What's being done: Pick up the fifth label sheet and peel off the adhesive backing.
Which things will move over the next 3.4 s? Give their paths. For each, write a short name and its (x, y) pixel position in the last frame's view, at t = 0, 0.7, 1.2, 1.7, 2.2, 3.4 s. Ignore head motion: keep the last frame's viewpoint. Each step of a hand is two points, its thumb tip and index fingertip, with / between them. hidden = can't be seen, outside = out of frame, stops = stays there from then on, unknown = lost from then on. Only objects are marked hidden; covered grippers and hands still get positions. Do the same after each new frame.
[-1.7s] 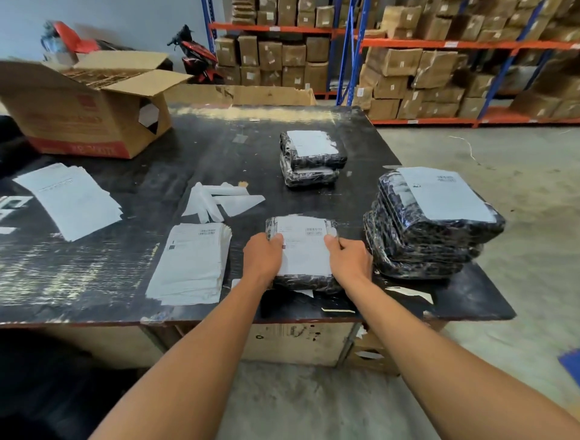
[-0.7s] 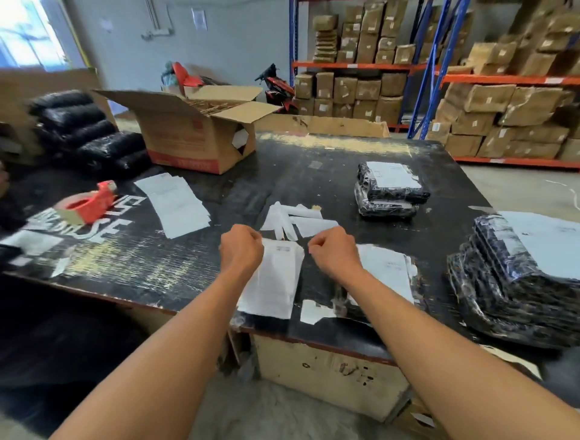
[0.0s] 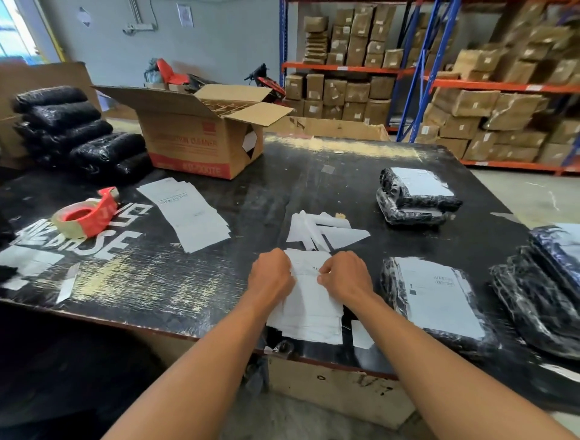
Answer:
white shipping label: (307, 286) (334, 231) (409, 196) (476, 175) (494, 182) (445, 227)
left hand: (286, 278)/(287, 272) (319, 208)/(318, 211) (382, 181)/(379, 192) (427, 201)/(432, 201) (449, 196)/(455, 196) (449, 202)/(451, 205)
right hand: (318, 275)/(319, 273) (341, 238)/(350, 240) (398, 202)/(401, 202) (454, 181)/(455, 182) (468, 184)/(470, 190) (458, 203)/(455, 206)

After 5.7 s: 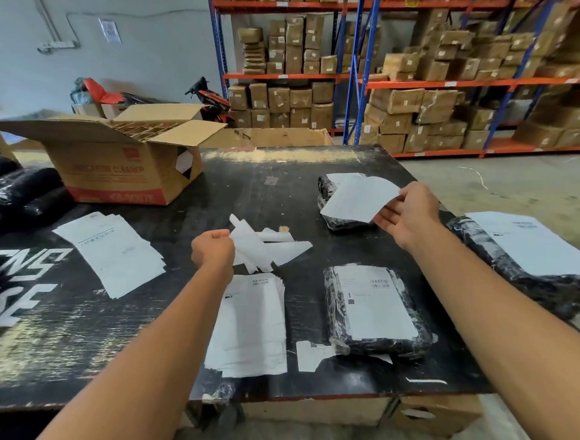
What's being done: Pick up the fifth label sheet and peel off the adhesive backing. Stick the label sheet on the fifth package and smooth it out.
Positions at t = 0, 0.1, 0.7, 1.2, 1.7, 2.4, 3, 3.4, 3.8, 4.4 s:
white shipping label: (360, 199) (355, 195) (349, 176) (363, 159) (365, 163) (358, 161) (353, 176) (351, 178) stops
white backing paper: (248, 245) (262, 246) stops
left hand: (222, 243)/(229, 231) (244, 241)/(248, 232) (304, 192)/(308, 193) (355, 156)/(348, 146) (359, 157)/(356, 141) (342, 161)/(341, 156) (335, 175)/(335, 171) (334, 171)/(329, 168) (333, 174)/(330, 171) (333, 177)/(330, 177)
right hand: (399, 197)/(387, 192) (397, 193)/(385, 189) (378, 155)/(370, 159) (378, 169)/(369, 176) (381, 153)/(379, 154) (374, 161)/(375, 156) (368, 173)/(367, 163) (363, 169)/(365, 165) (362, 172)/(364, 169) (361, 176)/(364, 173)

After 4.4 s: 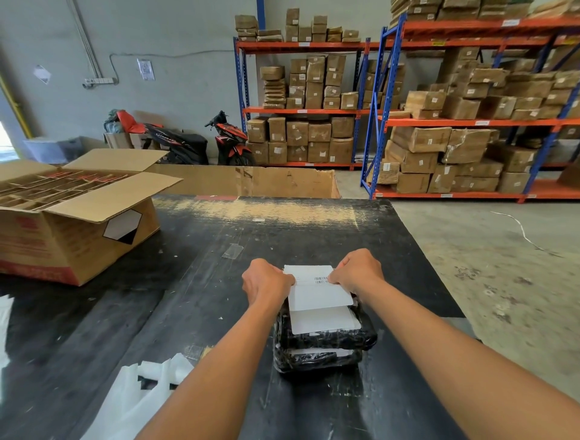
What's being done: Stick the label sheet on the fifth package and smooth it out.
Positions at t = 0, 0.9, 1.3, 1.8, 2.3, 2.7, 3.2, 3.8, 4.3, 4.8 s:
white shipping label: (316, 287) (316, 292) (317, 289) (320, 294) (320, 295) (319, 295) (318, 295) (319, 309) stops
left hand: (290, 277)/(286, 276) (298, 284)/(286, 285) (297, 291)/(295, 266) (296, 292)/(293, 264) (296, 292)/(295, 259) (296, 292)/(295, 258) (295, 292)/(285, 261) (297, 317)/(301, 300) (286, 320)/(291, 305) (288, 315)/(291, 310)
right hand: (333, 278)/(337, 275) (328, 290)/(334, 283) (332, 281)/(323, 268) (338, 284)/(321, 273) (334, 286)/(315, 260) (333, 288)/(309, 272) (334, 294)/(330, 289) (344, 319)/(339, 283) (356, 323)/(351, 332) (348, 329)/(348, 328)

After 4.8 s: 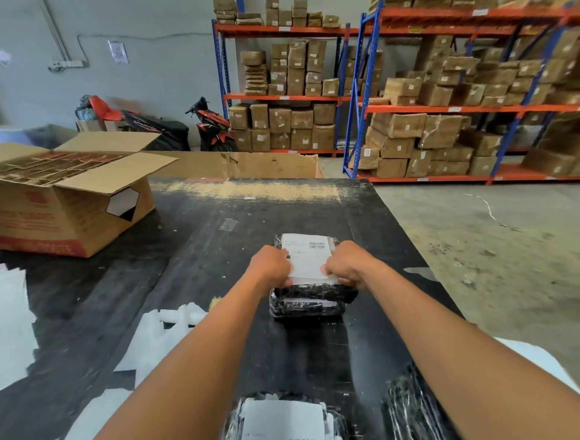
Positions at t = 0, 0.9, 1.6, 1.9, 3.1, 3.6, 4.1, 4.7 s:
white shipping label: (308, 258) (302, 264) (304, 262) (305, 262) (306, 260) (306, 259) (308, 245) (291, 282)
black plastic-wrapped package: (312, 267) (306, 271) (308, 270) (309, 270) (306, 268) (306, 267) (309, 253) (292, 292)
left hand: (285, 262)/(287, 261) (294, 280)/(273, 276) (298, 286)/(277, 285) (297, 285)/(280, 284) (287, 249)/(269, 263) (285, 251)/(283, 259) (282, 231)/(278, 236) (253, 267)/(260, 283)
right hand: (334, 269)/(334, 267) (316, 283)/(331, 266) (318, 290)/(333, 280) (325, 288)/(332, 276) (330, 249)/(345, 267) (332, 252)/(339, 264) (330, 234)/(343, 243) (329, 268)/(333, 292)

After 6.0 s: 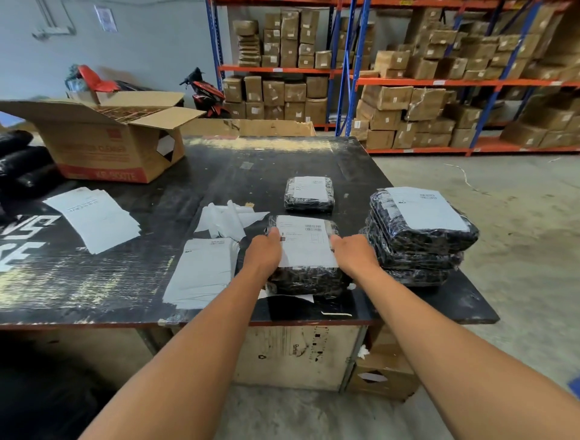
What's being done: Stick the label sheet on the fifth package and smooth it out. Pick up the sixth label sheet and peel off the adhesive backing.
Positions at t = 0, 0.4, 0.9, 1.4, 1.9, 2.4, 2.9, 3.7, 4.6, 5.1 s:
white shipping label: (203, 267) (203, 267) (221, 270) (223, 261) (224, 240) (250, 180) (313, 155) (312, 147) (287, 194) (293, 198)
left hand: (271, 226)/(274, 245) (180, 237)/(194, 241) (194, 262)/(184, 257) (196, 264)/(182, 256) (203, 257)/(187, 246) (216, 192)/(220, 199) (281, 181)/(285, 182) (283, 164)/(289, 168) (285, 165)/(291, 168) (287, 168)/(293, 170)
right hand: (335, 235)/(339, 255) (246, 227)/(235, 233) (219, 261)/(229, 259) (223, 256)/(235, 250) (220, 245)/(229, 240) (229, 191)/(240, 194) (300, 168)/(307, 169) (302, 157)/(307, 159) (296, 167)/(290, 166) (299, 161)/(297, 169)

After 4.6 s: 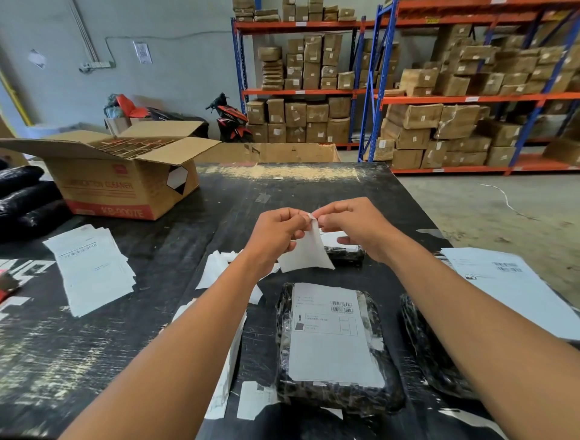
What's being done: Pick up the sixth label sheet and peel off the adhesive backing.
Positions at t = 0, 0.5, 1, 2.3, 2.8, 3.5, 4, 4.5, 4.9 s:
white shipping label: (306, 247) (315, 252) (305, 233) (280, 222) (293, 209) (294, 213) (287, 205) (321, 205) (333, 210)
white backing paper: hidden hidden (301, 240) (227, 238) (217, 249) (204, 263) stops
left hand: (304, 218)/(312, 222) (307, 222)/(314, 225) (297, 222)/(299, 225) (202, 246)/(201, 244) unknown
right hand: (318, 221)/(311, 220) (323, 213)/(320, 222) (327, 217)/(321, 220) (314, 211)/(307, 208) (329, 204)/(324, 199) (323, 206)/(316, 201) (294, 210)/(292, 216) (341, 195)/(345, 207) (350, 212)/(351, 208)

